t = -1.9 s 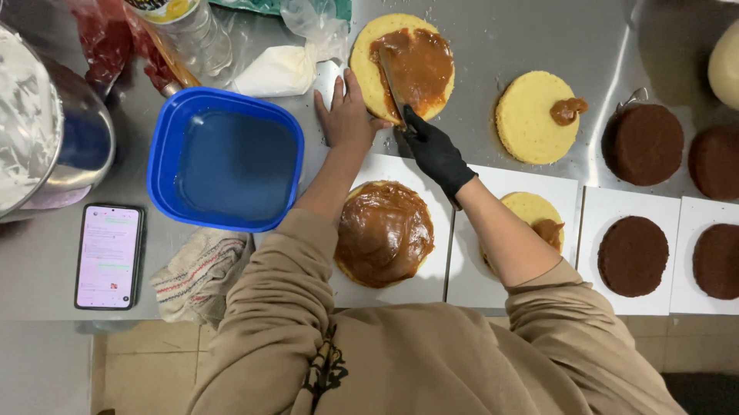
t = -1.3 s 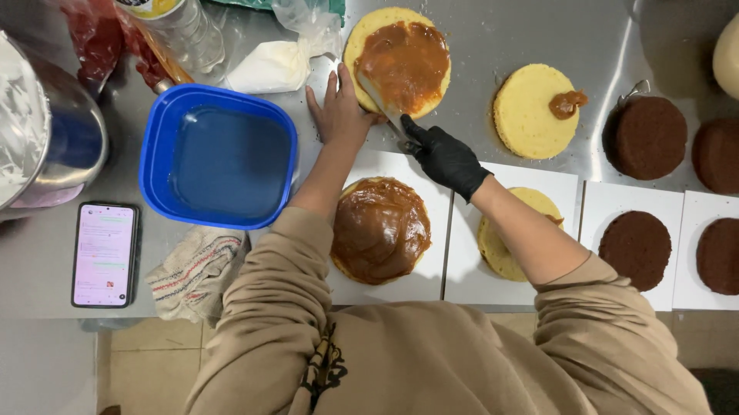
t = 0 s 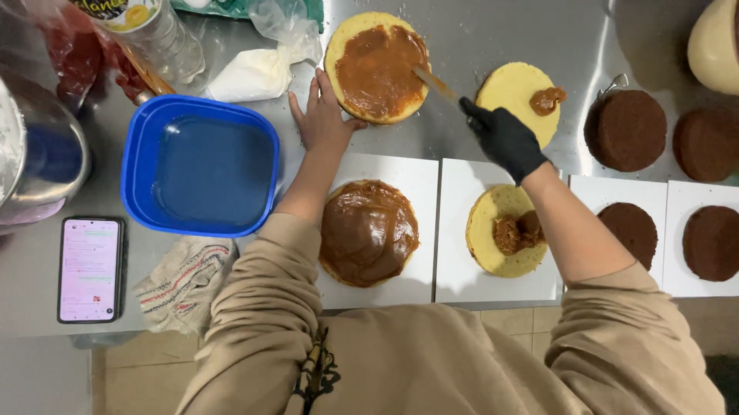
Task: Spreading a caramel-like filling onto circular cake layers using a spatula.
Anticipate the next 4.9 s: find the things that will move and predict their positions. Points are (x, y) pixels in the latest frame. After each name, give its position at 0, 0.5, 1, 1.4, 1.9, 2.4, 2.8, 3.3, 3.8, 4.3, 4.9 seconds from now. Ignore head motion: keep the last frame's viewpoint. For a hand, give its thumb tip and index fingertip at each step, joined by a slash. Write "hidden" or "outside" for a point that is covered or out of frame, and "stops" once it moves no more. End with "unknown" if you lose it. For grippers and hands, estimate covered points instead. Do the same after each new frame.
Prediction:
metal icing spatula: (450, 95) (416, 134) (308, 167) (279, 204) (415, 252) (597, 371) outside outside outside outside outside
beige striped cloth: (185, 286) (185, 286) (185, 286) (199, 275) (198, 262) hidden hidden hidden hidden hidden hidden
left hand: (366, 127)/(318, 69) (370, 135)/(324, 78) (276, 271)/(260, 240) (209, 293)/(191, 273) (193, 287)/(182, 251) (393, 321)/(407, 302) (583, 390)/(600, 373) outside outside outside outside
right hand: (473, 124)/(462, 101) (441, 176)/(431, 147) (351, 184)/(329, 158) (308, 220)/(293, 196) (435, 283)/(435, 259) (603, 400)/(598, 375) outside outside outside outside outside

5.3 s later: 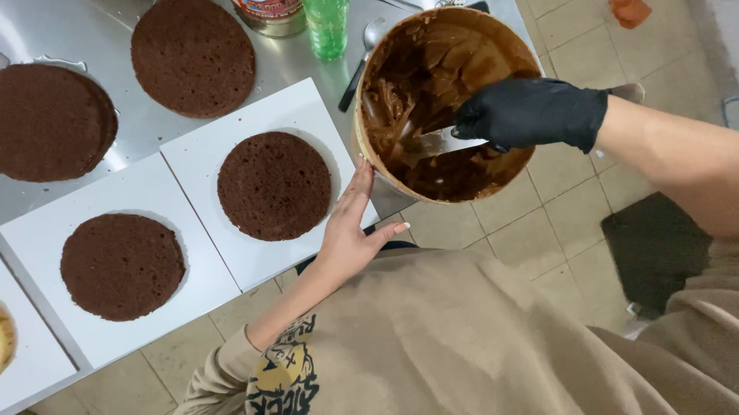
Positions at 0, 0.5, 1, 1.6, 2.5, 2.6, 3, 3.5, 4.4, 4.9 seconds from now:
metal icing spatula: (468, 136) (474, 131) (537, 107) (410, 89) outside outside outside outside outside outside
left hand: (407, 230)/(369, 161) (407, 234)/(365, 164) (360, 248)/(307, 189) (265, 331)/(225, 298) outside outside outside outside outside outside
right hand: (469, 139)/(472, 136) (470, 129)/(472, 122) (552, 108)/(553, 115) (445, 128)/(432, 120) outside outside outside outside outside outside

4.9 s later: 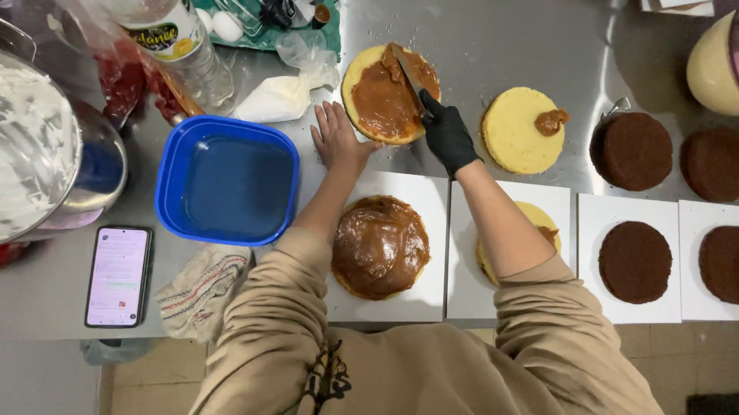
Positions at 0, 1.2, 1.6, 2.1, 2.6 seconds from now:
metal icing spatula: (416, 92) (411, 138) (449, 79) (420, 100) (446, 138)
right hand: (424, 116)/(423, 91) (446, 162)/(423, 143) (467, 111)/(457, 84) (436, 114)/(424, 100) (472, 143)/(457, 137)

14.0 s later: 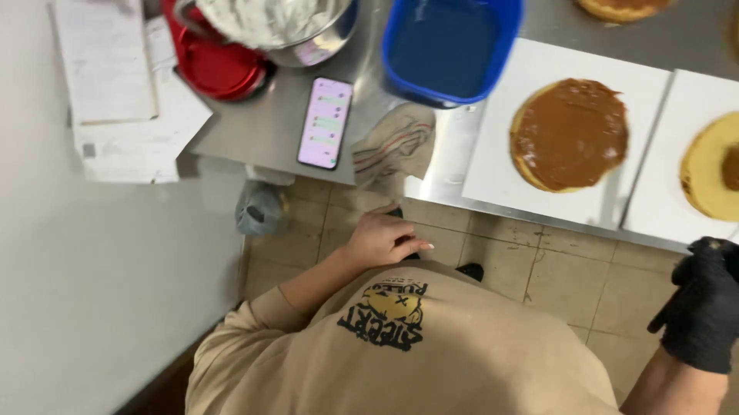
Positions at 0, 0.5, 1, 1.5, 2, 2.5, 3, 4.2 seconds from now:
metal icing spatula: hidden outside outside outside outside outside (481, 8) (524, 57)
left hand: (427, 247)/(405, 244) (572, 302)/(552, 290) (735, 347)/(707, 330) outside outside/(726, 324) (630, 293)/(612, 296) (475, 254)/(473, 256) (492, 238)/(487, 242)
right hand: (710, 250)/outside (729, 386)/outside outside outside outside outside (501, 7)/outside (536, 64)/(536, 55)

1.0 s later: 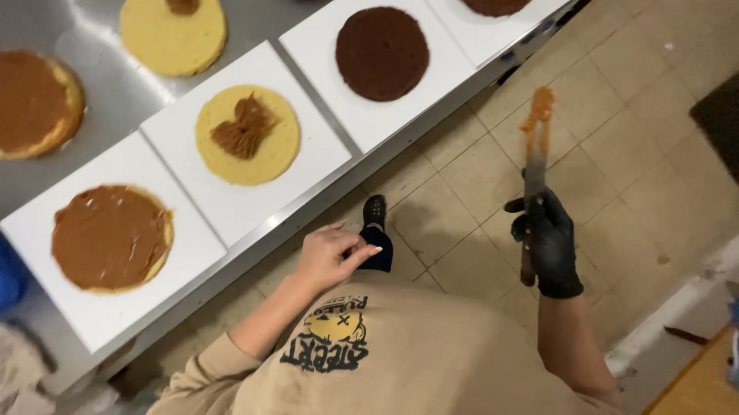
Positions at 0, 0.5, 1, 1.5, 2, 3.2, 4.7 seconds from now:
metal icing spatula: (535, 182) (582, 81) (407, 54) (131, 153) outside outside (278, 124)
left hand: (375, 249)/(360, 250) (432, 168)/(417, 176) (380, 208)/(372, 226) (274, 293)/(276, 302) (158, 385)/(164, 385) (143, 369)/(151, 370) (240, 245)/(237, 251)
right hand: (538, 199)/(533, 177) (593, 95)/(577, 90) (419, 62)/(406, 61) (152, 152)/(147, 145) outside outside/(10, 227) (315, 111)/(278, 126)

